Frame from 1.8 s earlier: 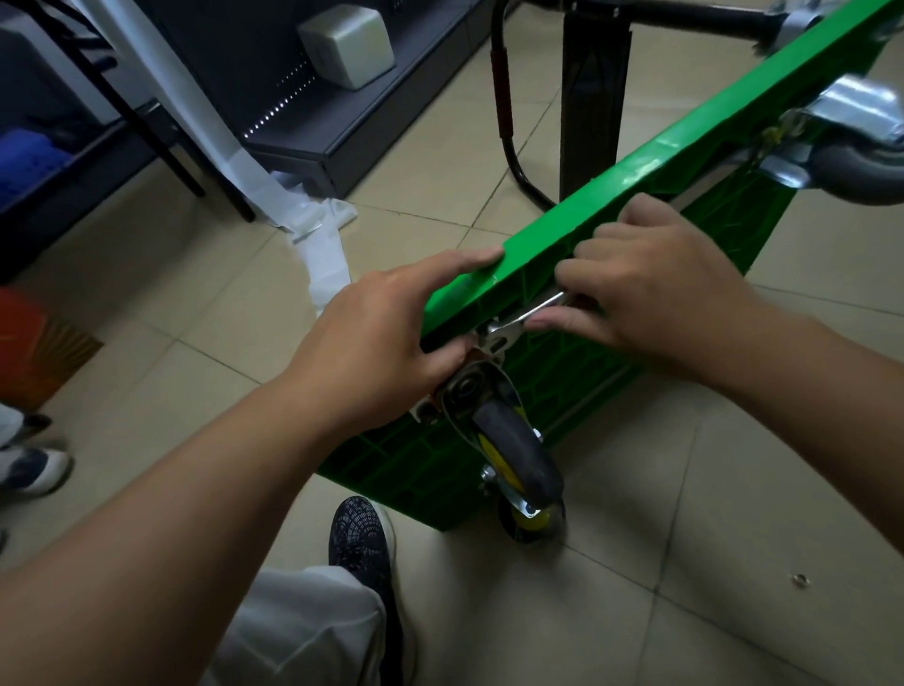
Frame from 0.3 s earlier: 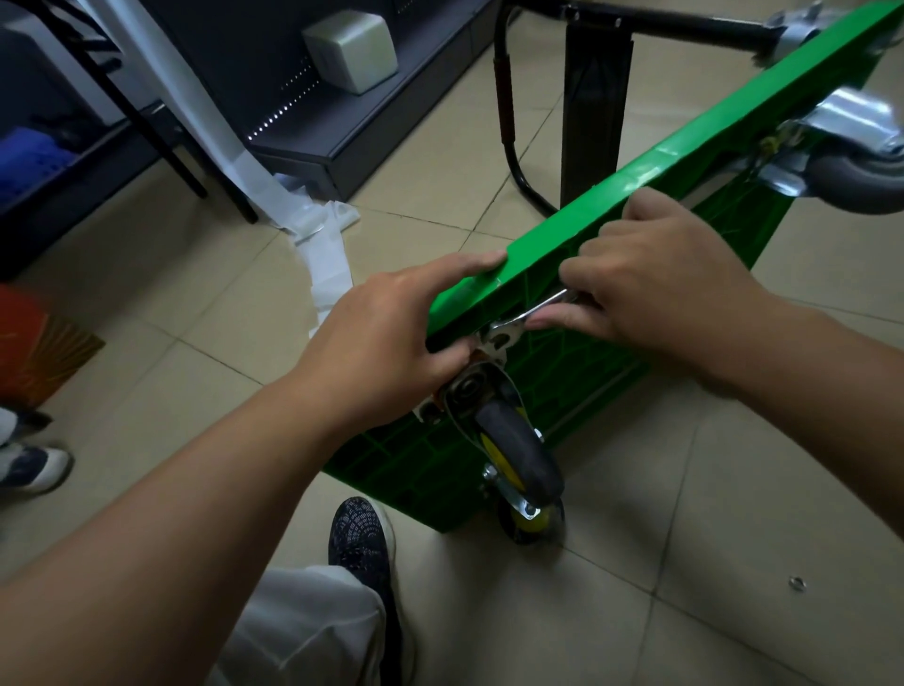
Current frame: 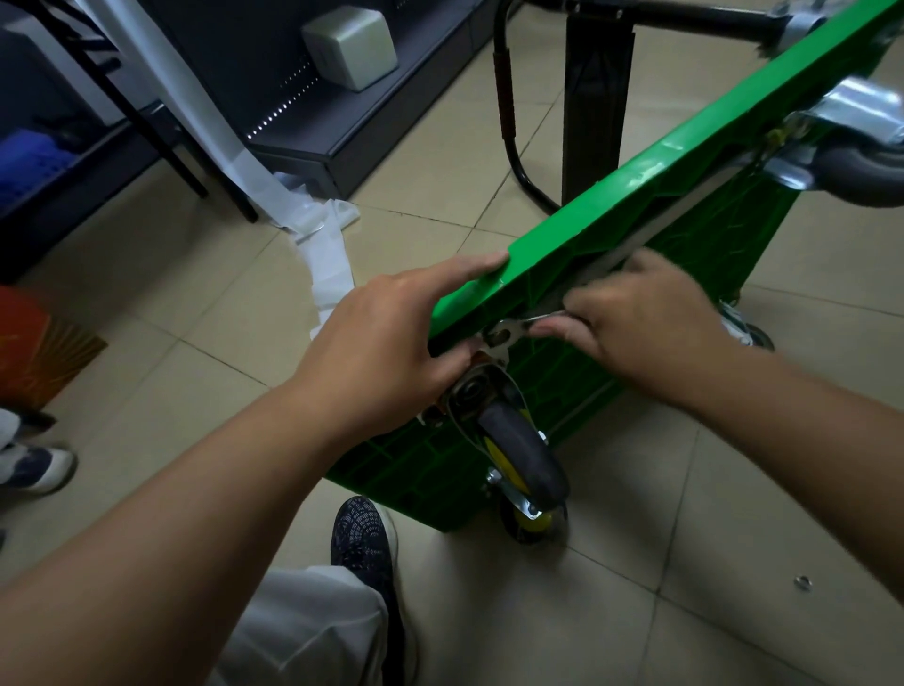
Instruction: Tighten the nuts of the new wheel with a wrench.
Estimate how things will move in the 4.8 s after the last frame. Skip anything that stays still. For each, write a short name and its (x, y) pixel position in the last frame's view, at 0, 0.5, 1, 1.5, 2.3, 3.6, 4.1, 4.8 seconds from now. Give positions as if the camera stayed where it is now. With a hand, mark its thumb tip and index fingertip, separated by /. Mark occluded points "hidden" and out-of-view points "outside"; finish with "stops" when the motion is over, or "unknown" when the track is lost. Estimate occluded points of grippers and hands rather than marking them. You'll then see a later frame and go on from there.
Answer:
silver open-end wrench: (559, 318) (547, 395) (561, 297) (551, 351) (569, 322) (591, 330) (565, 296) (548, 344)
right hand: (530, 321)/(586, 328) (529, 386)/(578, 419) (536, 319)/(600, 299) (520, 349)/(572, 381) (578, 319)/(589, 314) (605, 324)/(600, 322) (580, 282)/(583, 276) (536, 342)/(544, 363)

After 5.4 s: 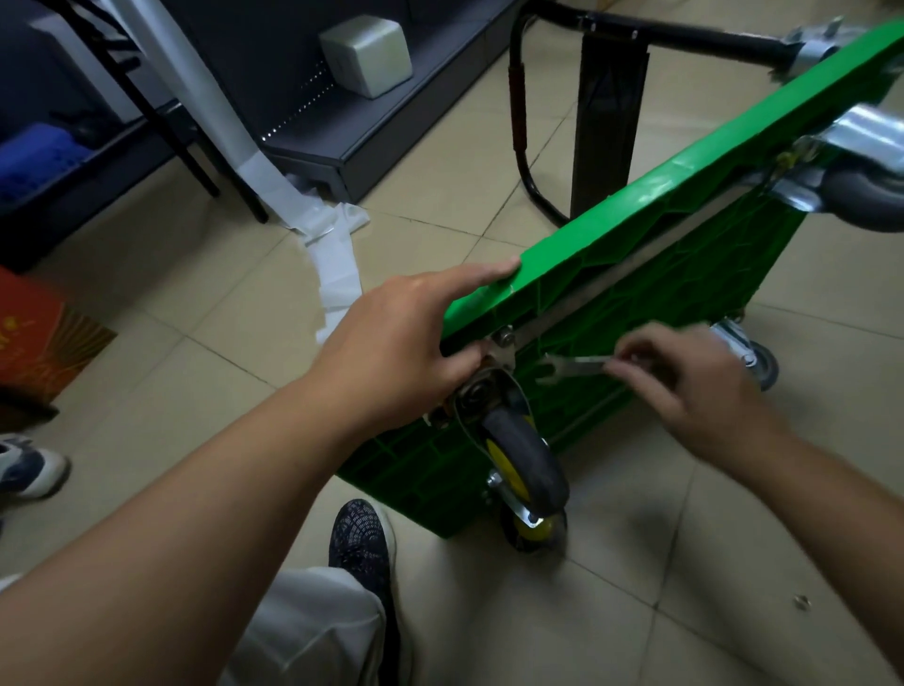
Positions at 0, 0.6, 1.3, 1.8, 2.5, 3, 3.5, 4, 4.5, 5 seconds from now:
silver open-end wrench: (603, 365) (567, 316) (538, 378) (585, 328) (566, 299) (557, 291) (559, 323) (557, 354) (578, 308) (579, 288)
right hand: (610, 367)/(614, 364) (571, 317)/(586, 303) (535, 373)/(539, 391) (591, 322)/(619, 318) (567, 289)/(597, 266) (560, 286)/(580, 256) (562, 323)/(579, 319) (551, 353)/(570, 370) (577, 309)/(614, 290) (584, 283)/(615, 259)

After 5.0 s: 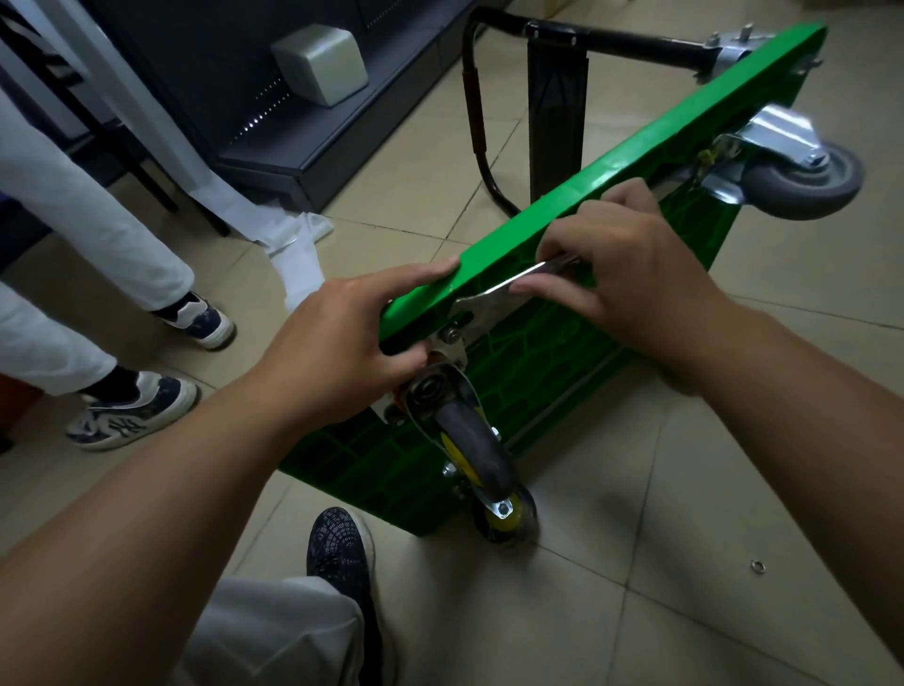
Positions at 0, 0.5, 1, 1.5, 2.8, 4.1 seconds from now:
silver open-end wrench: (518, 284) (502, 302) (502, 307) (502, 313) (641, 523) (651, 551)
right hand: (520, 280)/(551, 255) (504, 294)/(531, 274) (499, 297)/(534, 290) (500, 303)/(536, 301) (652, 556)/(652, 552) (711, 557)/(715, 552)

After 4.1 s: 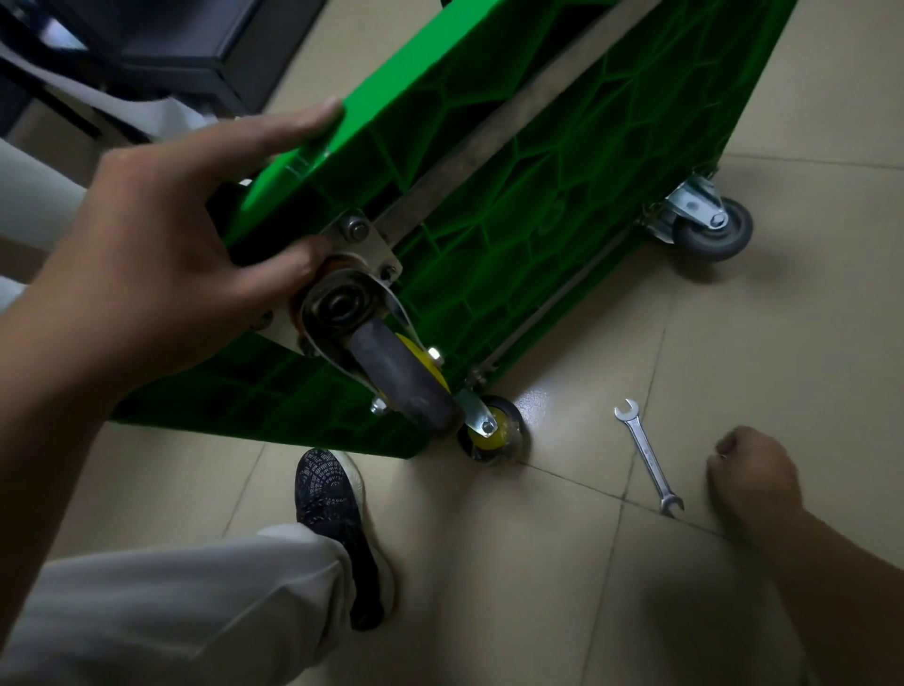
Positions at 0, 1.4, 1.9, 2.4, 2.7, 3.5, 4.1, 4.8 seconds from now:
small metal hex nut: hidden hidden (424, 296) (406, 283) (403, 282) (411, 283) stops
left hand: (320, 247)/(326, 102) (318, 252)/(321, 122) (322, 244)/(326, 93) (321, 240)/(324, 105) (322, 247)/(328, 109) (321, 246)/(328, 103) stops

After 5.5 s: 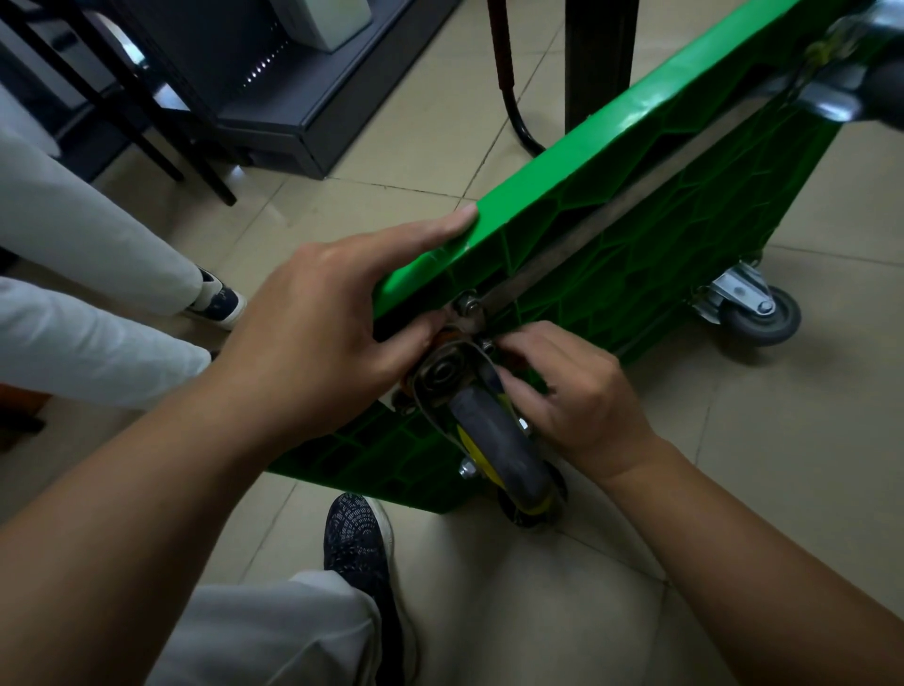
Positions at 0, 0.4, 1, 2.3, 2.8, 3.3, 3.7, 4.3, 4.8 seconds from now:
small metal hex nut: (487, 345) (487, 347) (488, 349) (808, 330) (770, 334) (695, 341) (553, 355) (525, 323) (529, 322)
right hand: (500, 350)/(506, 340) (509, 368)/(495, 336) (503, 354)/(509, 364) unknown

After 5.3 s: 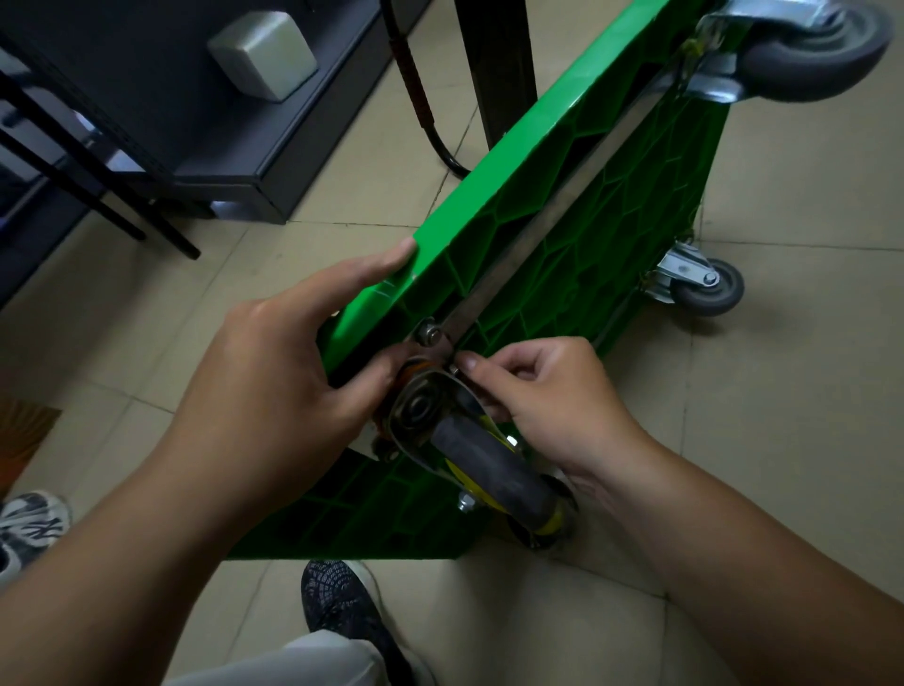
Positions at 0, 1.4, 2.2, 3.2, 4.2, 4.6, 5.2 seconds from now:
silver open-end wrench: hidden hidden (685, 548) (664, 571) (460, 370) (453, 368) (443, 444)
small metal hex nut: (455, 368) (457, 369) (453, 376) (453, 376) (368, 429) hidden hidden
left hand: (409, 356)/(412, 235) (410, 358)/(417, 234) (410, 356)/(413, 240) (398, 360)/(371, 325) (332, 397)/(325, 330) (334, 391)/(315, 317) (305, 389)/(283, 342)
right hand: (466, 358)/(473, 387) (473, 375)/(463, 388) (657, 518)/(693, 516) (688, 596)/(685, 587) (466, 361)/(508, 349) (469, 372)/(498, 357) (430, 456)/(447, 507)

